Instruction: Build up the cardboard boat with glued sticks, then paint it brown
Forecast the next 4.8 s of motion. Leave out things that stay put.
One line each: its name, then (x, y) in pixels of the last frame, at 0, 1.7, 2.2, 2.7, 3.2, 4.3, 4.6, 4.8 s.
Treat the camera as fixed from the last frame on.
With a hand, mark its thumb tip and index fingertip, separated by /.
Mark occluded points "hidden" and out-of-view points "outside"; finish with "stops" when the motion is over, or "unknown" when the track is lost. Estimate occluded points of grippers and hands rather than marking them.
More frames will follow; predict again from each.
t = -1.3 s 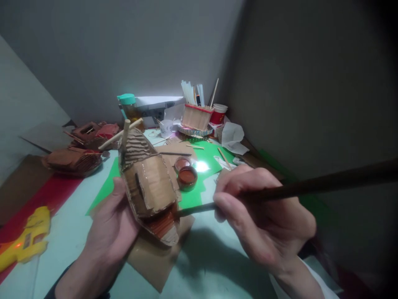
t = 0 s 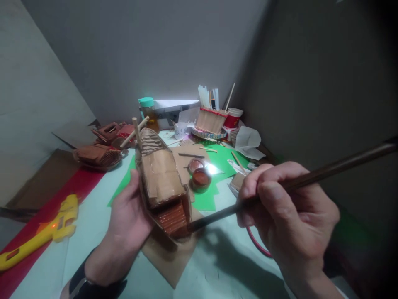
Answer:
cardboard boat with stick mast: (162, 181) (137, 169) (131, 171) (127, 172) (135, 161) (142, 166) stops
long dark paintbrush: (286, 188) (334, 153) (300, 154) (270, 161) (253, 156) (342, 182) (338, 188) (336, 187)
left hand: (134, 171)/(153, 164) (110, 162)/(133, 149) unknown
right hand: (260, 181)/(262, 196) (282, 145)/(269, 158) (254, 153)/(255, 161) (232, 164)/(232, 168) (231, 157)/(233, 168) (268, 174)/(277, 178) (257, 180)/(264, 179) (257, 181)/(265, 187)

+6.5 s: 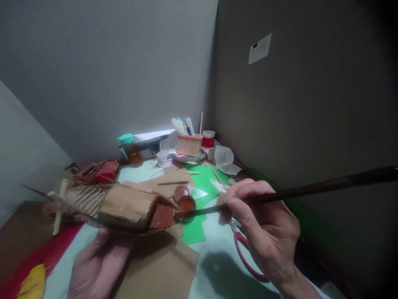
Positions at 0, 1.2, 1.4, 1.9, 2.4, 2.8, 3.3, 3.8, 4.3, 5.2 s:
cardboard boat with stick mast: (126, 208) (123, 211) (127, 214) (132, 217) (131, 214) (133, 213) (133, 213) (135, 217) (131, 216) (133, 214)
long dark paintbrush: (283, 194) (234, 186) (227, 185) (223, 184) (228, 180) (226, 181) (245, 184) (245, 202) (248, 203) (256, 206)
left hand: (104, 218)/(111, 203) (96, 220)/(109, 202) (94, 219)/(113, 201) (99, 217)/(119, 201) (105, 218)/(119, 203) (107, 219)/(116, 198) (109, 216)/(115, 202) (108, 222)/(113, 204) (102, 222)/(112, 204) (105, 219)/(111, 200)
right hand: (230, 198)/(234, 210) (205, 192)/(209, 200) (204, 191)/(208, 200) (203, 188)/(208, 197) (211, 181)/(216, 190) (211, 181)/(216, 189) (236, 178)/(233, 187) (227, 202)/(224, 213) (226, 206)/(227, 219) (216, 219)/(223, 232)

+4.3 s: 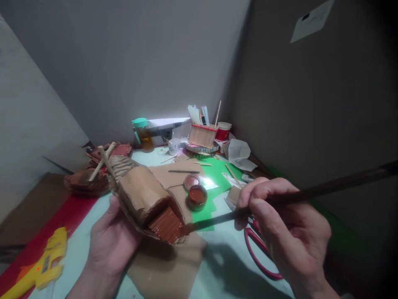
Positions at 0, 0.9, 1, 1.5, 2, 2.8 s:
long dark paintbrush: (286, 199) (299, 202) (301, 203) (303, 203) (305, 198) (305, 192)
left hand: (116, 198)/(126, 183) (119, 196)/(125, 179) (118, 195)/(123, 180) (124, 186)/(135, 174) (123, 195)/(128, 177) (123, 197)/(130, 181)
right hand: (254, 199)/(255, 212) (243, 211)/(250, 225) (247, 210)/(253, 224) (238, 207)/(243, 218) (250, 199)/(254, 211) (249, 193)/(254, 207)

